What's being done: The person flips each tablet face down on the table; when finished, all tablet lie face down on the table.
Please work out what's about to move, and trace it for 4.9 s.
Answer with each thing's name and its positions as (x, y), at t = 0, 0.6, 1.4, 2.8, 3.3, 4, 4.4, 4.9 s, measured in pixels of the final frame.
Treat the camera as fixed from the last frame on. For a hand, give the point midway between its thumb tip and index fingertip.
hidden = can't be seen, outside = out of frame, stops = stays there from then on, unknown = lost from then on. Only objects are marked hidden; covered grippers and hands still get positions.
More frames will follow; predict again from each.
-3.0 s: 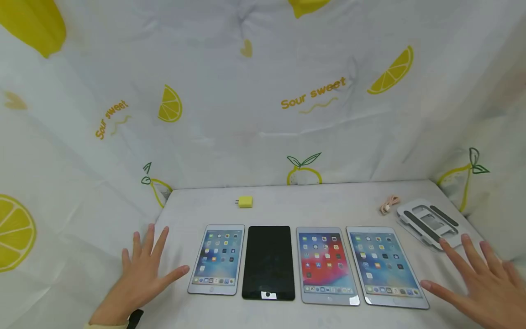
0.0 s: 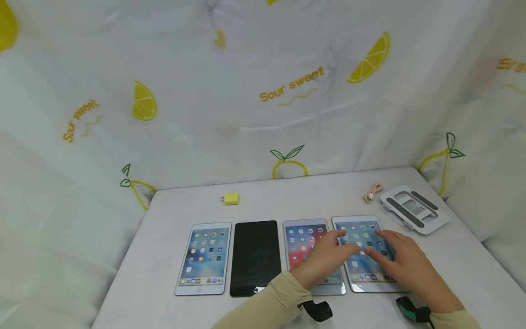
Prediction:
large gold tablet with blue wallpaper: (368, 252) (368, 252) (365, 250) (354, 245) (351, 244) (347, 243) stops
left hand: (362, 242) (358, 242) (356, 237) (343, 224) (340, 220) stops
right hand: (378, 242) (376, 244) (375, 246) (356, 230) (353, 230) (349, 231) (346, 231) (345, 231)

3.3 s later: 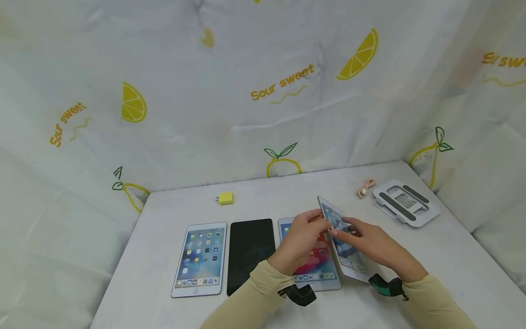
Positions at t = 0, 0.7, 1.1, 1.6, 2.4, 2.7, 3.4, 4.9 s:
large gold tablet with blue wallpaper: (345, 239) (341, 238) (339, 239) (337, 238) (339, 237) (342, 238) (351, 237) (364, 244)
left hand: (334, 216) (334, 216) (333, 214) (333, 213) (335, 213) (338, 217) (349, 234) (349, 238)
right hand: (346, 225) (343, 227) (340, 227) (339, 227) (340, 225) (344, 223) (359, 220) (391, 232)

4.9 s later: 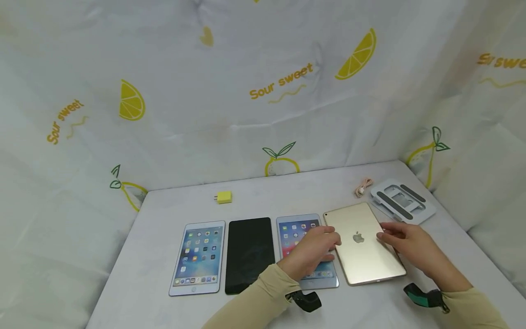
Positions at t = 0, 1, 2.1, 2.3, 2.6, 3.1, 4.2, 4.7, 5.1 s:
left hand: (347, 237) (347, 238) (311, 231) (293, 236) (295, 241) (293, 239) (286, 233) (286, 231) (283, 226)
right hand: (388, 230) (386, 233) (331, 223) (313, 232) (313, 235) (310, 235) (307, 233) (303, 235) (298, 235)

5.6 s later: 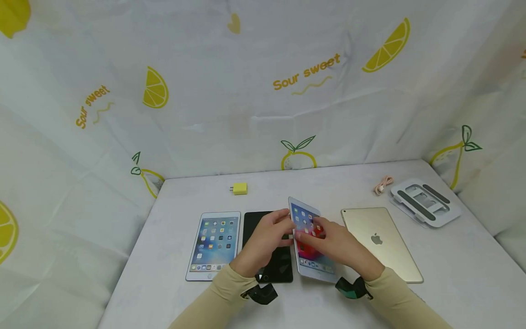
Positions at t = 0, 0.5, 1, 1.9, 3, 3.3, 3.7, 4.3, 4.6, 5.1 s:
small gold tablet with red wallpaper: (312, 240) (309, 239) (305, 239) (303, 237) (314, 238) (322, 240) (326, 243) (326, 247) stops
left hand: (298, 216) (299, 214) (298, 213) (302, 213) (303, 225) (308, 230) (310, 235) stops
right hand: (312, 229) (310, 227) (307, 226) (305, 224) (319, 219) (335, 219) (348, 226) (352, 232) stops

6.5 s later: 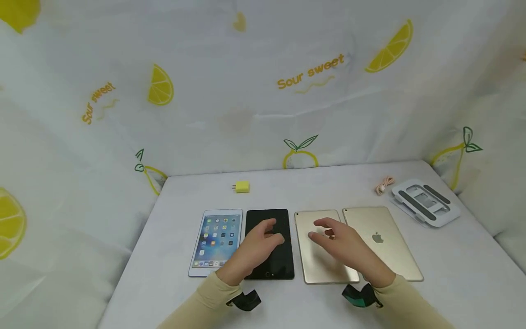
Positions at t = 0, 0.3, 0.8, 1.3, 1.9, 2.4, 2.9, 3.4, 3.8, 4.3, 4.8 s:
left hand: (286, 229) (264, 226) (263, 228) (261, 227) (258, 227) (252, 221) (250, 218) (253, 216) (253, 216) (257, 216) (260, 217)
right hand: (317, 230) (289, 229) (284, 235) (283, 235) (281, 237) (280, 237) (277, 233) (276, 233) (273, 233) stops

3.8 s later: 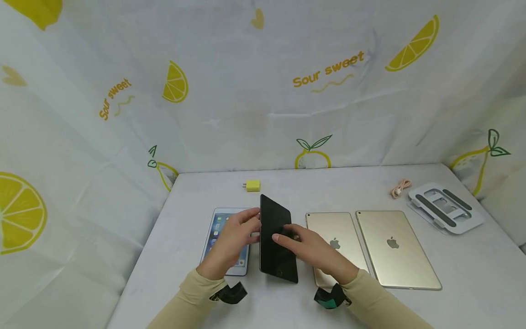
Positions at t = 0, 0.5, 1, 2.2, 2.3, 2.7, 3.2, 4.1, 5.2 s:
black tablet with dark gray back: (278, 239) (276, 238) (276, 238) (278, 238) (278, 238) (278, 238) (279, 238) (293, 243) (286, 249)
left hand: (265, 216) (269, 216) (272, 217) (279, 220) (279, 220) (281, 221) (283, 222) (279, 233) (273, 231)
right hand: (285, 234) (283, 233) (282, 231) (283, 230) (283, 230) (283, 229) (283, 228) (308, 228) (312, 238)

